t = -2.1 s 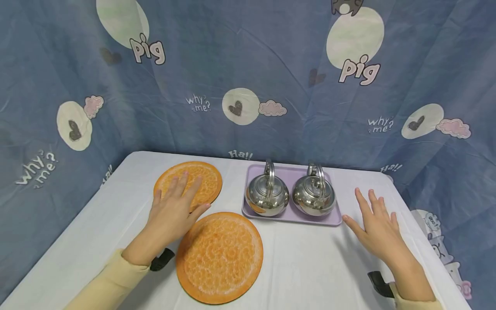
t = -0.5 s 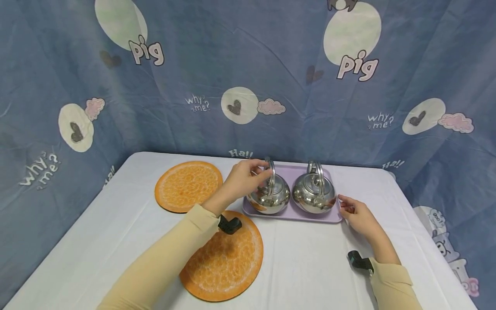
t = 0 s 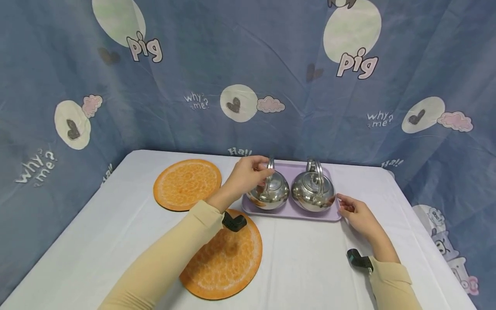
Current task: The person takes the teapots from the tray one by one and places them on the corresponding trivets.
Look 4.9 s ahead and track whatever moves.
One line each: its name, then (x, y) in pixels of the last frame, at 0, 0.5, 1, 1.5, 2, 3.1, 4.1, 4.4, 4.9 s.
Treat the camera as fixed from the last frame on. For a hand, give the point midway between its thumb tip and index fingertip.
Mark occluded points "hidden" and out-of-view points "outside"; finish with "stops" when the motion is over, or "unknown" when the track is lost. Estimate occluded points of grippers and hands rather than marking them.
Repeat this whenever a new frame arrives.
stainless steel teapot: (268, 189) (267, 187) (264, 183) (254, 176) (237, 168) (196, 167) (187, 174) stops
left hand: (266, 166) (265, 164) (262, 159) (250, 152) (230, 144) (184, 140) (172, 148) stops

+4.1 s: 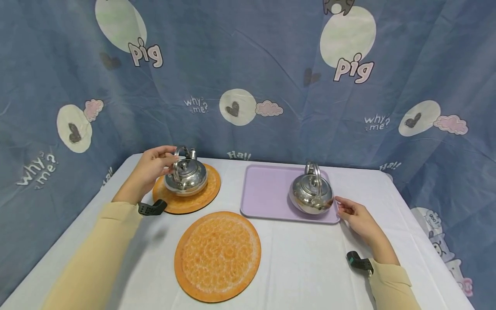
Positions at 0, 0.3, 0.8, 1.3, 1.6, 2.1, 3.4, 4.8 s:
left hand: (172, 151) (173, 151) (173, 152) (171, 145) (178, 139) (215, 136) (296, 162) (313, 173)

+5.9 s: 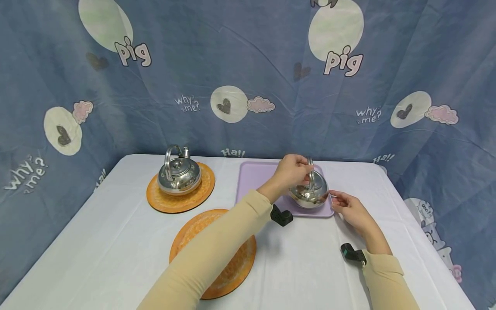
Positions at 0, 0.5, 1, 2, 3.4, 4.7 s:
stainless steel teapot: (308, 188) (304, 186) (291, 180) (269, 179) (232, 217) (215, 237)
left hand: (304, 166) (300, 164) (286, 155) (259, 152) (215, 195) (197, 220)

